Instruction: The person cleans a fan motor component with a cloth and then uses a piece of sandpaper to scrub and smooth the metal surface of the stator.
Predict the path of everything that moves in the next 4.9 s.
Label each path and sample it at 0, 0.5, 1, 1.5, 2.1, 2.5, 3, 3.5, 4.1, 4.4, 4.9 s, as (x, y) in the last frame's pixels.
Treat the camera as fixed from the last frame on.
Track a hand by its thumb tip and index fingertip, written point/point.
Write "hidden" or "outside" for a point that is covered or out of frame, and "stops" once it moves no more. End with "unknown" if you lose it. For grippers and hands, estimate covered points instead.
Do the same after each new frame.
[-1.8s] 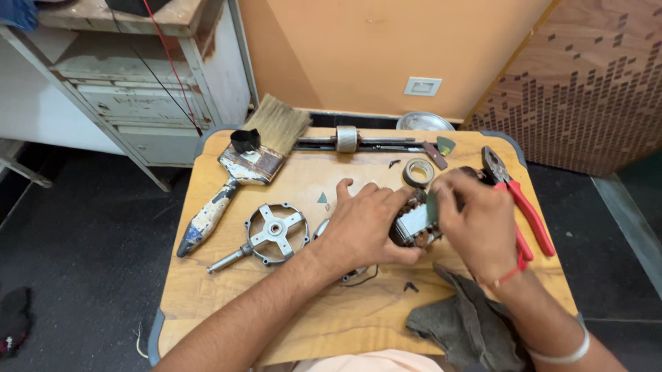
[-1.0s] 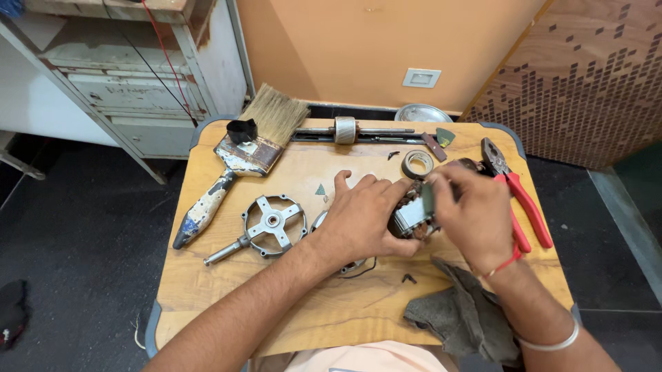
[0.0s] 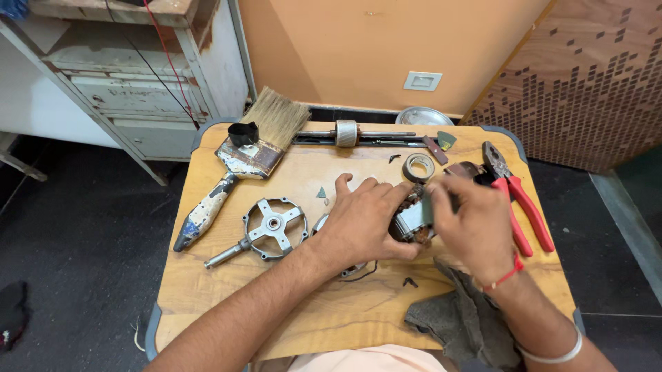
small green sandpaper piece: (427, 210) (419, 217) (422, 213) (417, 209) (463, 197) (451, 203) (450, 201) (434, 210) (424, 216) (427, 214) (441, 196)
right hand: (429, 190)/(428, 184) (426, 192)/(426, 187) (426, 194)/(424, 188) (421, 186)/(422, 180) (473, 184)/(460, 179) (440, 223)/(443, 191) (455, 194)/(454, 181) (441, 189)/(438, 185) (432, 197)/(427, 194) (435, 196)/(430, 191) (452, 179)/(443, 175)

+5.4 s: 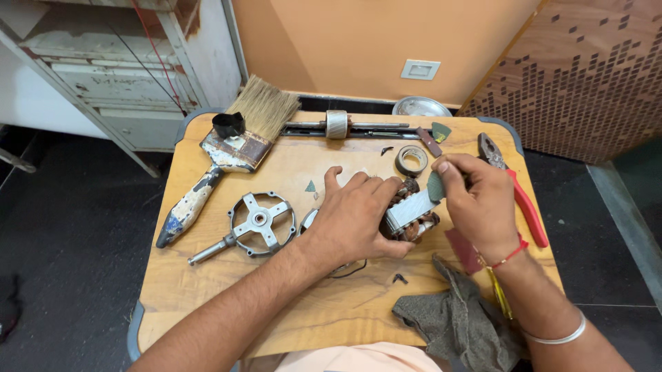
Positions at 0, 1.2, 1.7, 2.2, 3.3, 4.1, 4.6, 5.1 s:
small green sandpaper piece: (435, 187) (436, 188) (435, 189) (423, 208) (419, 215) (431, 202) (412, 222) (420, 207)
right hand: (443, 165)/(437, 165) (445, 166)/(439, 167) (444, 168)/(437, 170) (431, 184)/(429, 180) (429, 195)/(427, 191) (441, 181)/(436, 179) (420, 201)/(415, 196) (428, 183)/(422, 179)

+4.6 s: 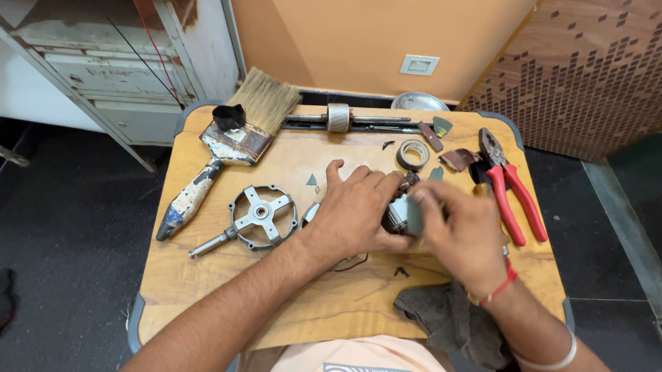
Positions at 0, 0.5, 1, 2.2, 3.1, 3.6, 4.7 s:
small green sandpaper piece: (414, 216) (422, 201) (407, 211) (441, 187) (437, 185) (422, 208) (429, 202)
right hand: (422, 195)/(417, 190) (430, 177)/(424, 173) (415, 187)/(413, 182) (452, 169)/(449, 164) (445, 167)/(442, 162) (430, 188)/(427, 181) (439, 177)/(435, 170)

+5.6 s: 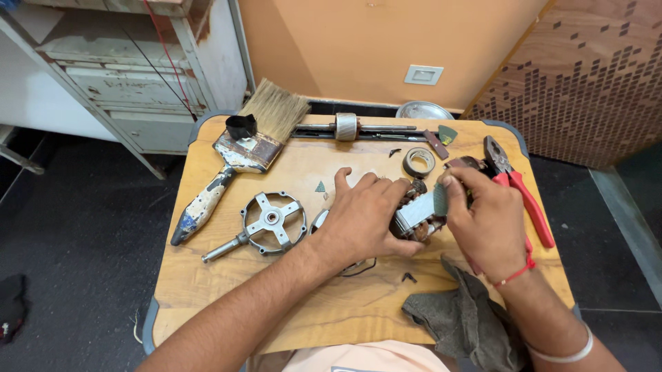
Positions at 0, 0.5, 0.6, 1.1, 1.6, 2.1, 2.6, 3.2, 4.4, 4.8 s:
small green sandpaper piece: (440, 199) (423, 215) (439, 196) (411, 220) (417, 201) (402, 226) (415, 210) (431, 210) (442, 190) (442, 192)
fan motor stator with copper windings: (416, 213) (409, 214) (415, 212) (401, 216) (407, 215) (396, 218) (404, 215) (409, 210) (416, 212) (415, 211)
right hand: (449, 179)/(445, 175) (430, 196)/(428, 192) (447, 172)/(444, 165) (417, 200)/(416, 195) (420, 174)/(417, 170) (403, 206)/(400, 199) (419, 191)/(417, 187) (438, 193)/(436, 188) (448, 170)/(444, 167) (450, 172)/(445, 171)

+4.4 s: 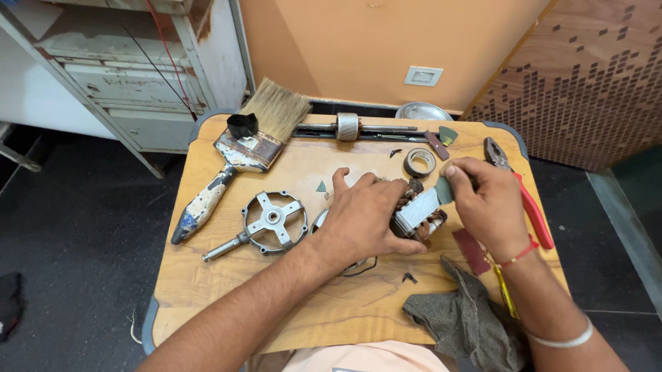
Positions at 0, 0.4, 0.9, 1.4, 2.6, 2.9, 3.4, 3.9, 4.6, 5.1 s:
small green sandpaper piece: (444, 190) (444, 192) (440, 196) (432, 183) (447, 195) (442, 186) (445, 194) (440, 191) (438, 188) (445, 200)
right hand: (450, 170)/(446, 168) (452, 173)/(447, 172) (445, 176)/(436, 178) (435, 164)/(430, 163) (450, 178)/(442, 174) (444, 171)/(435, 169) (446, 176)/(438, 175) (441, 175)/(433, 174) (438, 172)/(430, 169) (442, 182)/(432, 182)

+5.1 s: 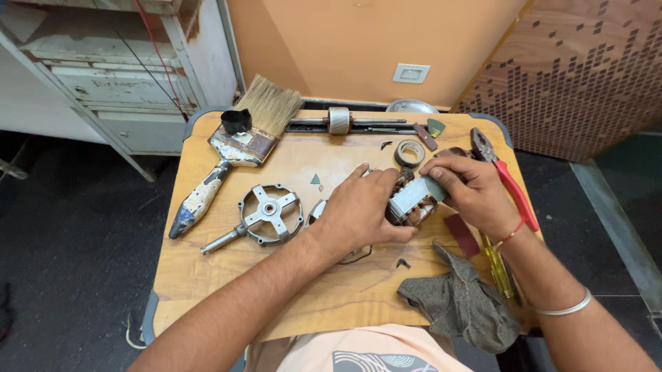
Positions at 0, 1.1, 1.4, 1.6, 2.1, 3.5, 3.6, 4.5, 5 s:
small green sandpaper piece: (435, 189) (420, 179) (417, 183) (428, 186) (435, 191) (419, 195) (422, 192) (413, 193) hidden
right hand: (432, 172)/(423, 172) (420, 164)/(413, 163) (418, 169)/(409, 166) (427, 171)/(416, 169) (431, 175)/(430, 165) (424, 179)/(431, 178) (426, 179)/(442, 170) (418, 215)/(415, 193) (424, 224)/(407, 200)

